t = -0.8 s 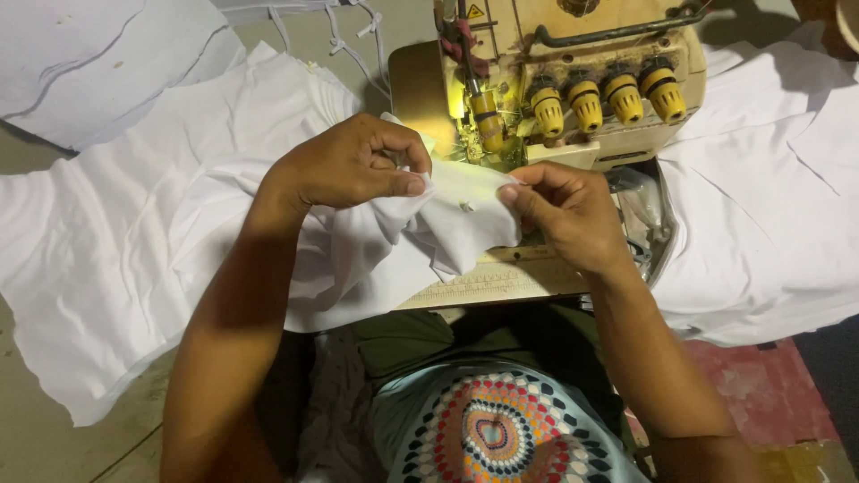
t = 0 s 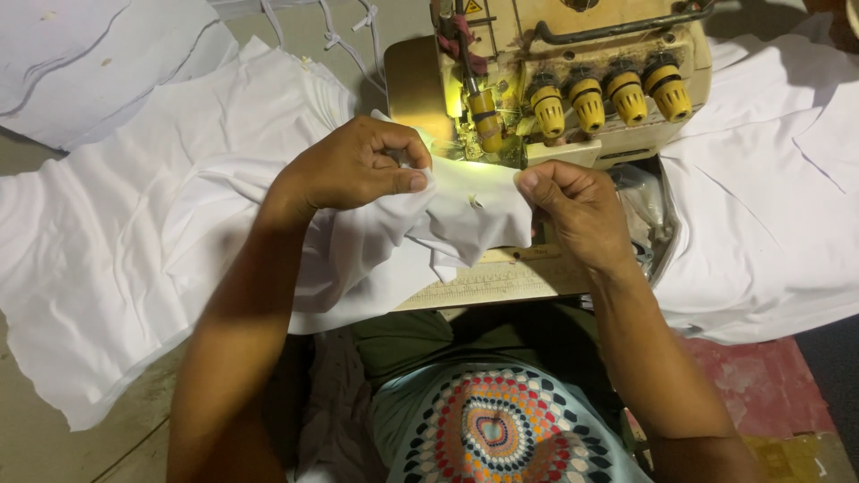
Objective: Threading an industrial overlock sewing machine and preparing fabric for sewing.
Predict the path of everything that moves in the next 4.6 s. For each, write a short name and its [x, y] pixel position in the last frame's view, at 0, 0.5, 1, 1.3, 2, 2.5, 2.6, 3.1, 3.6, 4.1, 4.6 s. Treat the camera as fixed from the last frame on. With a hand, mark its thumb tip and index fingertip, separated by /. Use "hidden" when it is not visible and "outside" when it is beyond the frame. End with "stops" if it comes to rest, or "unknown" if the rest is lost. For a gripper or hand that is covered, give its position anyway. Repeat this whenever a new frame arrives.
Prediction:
white fabric garment piece: [356, 241] [354, 243] [355, 240] [349, 229] [318, 234] [299, 246] [294, 244] [302, 238] [313, 227] [305, 220] [309, 237]
black thread snips: hidden hidden hidden hidden [602, 232] [600, 230] [608, 239] [632, 224] [485, 172] [483, 165] [517, 209]
left hand: [430, 184]/[427, 181] [431, 184]/[431, 179] [402, 191]/[395, 181] [351, 261]/[333, 251] [419, 352]/[416, 353] [382, 193]/[375, 192] [388, 208]/[391, 217] [427, 178]/[417, 148] [430, 175]/[428, 169] [421, 184]/[423, 181] [438, 216]/[438, 221]
right hand: [528, 171]/[518, 189] [525, 175]/[507, 192] [534, 199]/[528, 201] [552, 241]/[544, 242] [519, 267]/[509, 266] [608, 259]/[608, 218] [610, 264]/[614, 227] [654, 230]/[640, 219] [483, 186]/[505, 177] [495, 176]/[499, 182] [509, 216]/[515, 196]

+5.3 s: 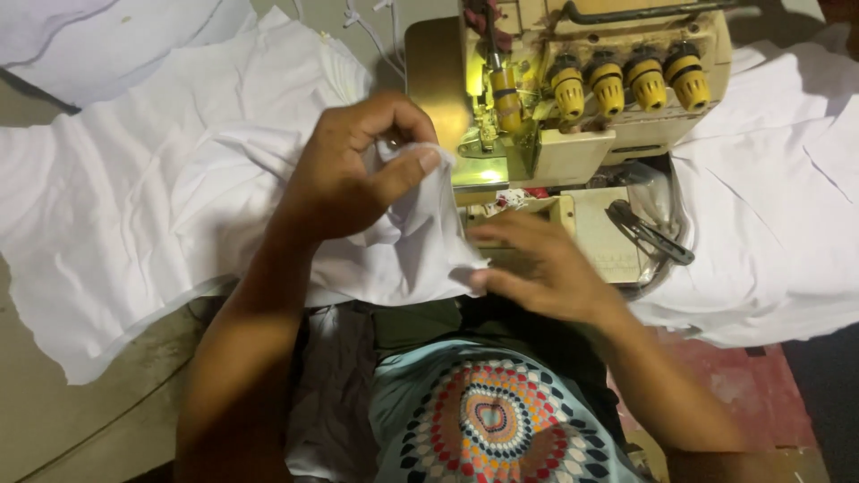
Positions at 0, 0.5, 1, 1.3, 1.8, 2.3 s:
white fabric garment piece: [342, 235] [352, 208] [361, 192] [367, 179] [371, 179] [308, 201]
left hand: [428, 153]/[423, 153] [379, 116]/[374, 116] [374, 73]/[365, 71] [336, 32]/[315, 30] [350, 32]/[339, 34] [459, 262]/[457, 259]
right hand: [482, 270]/[478, 232] [516, 210]/[490, 209] [494, 236]/[493, 226] [536, 209]/[545, 204] [536, 206]/[549, 187] [482, 246]/[478, 237]

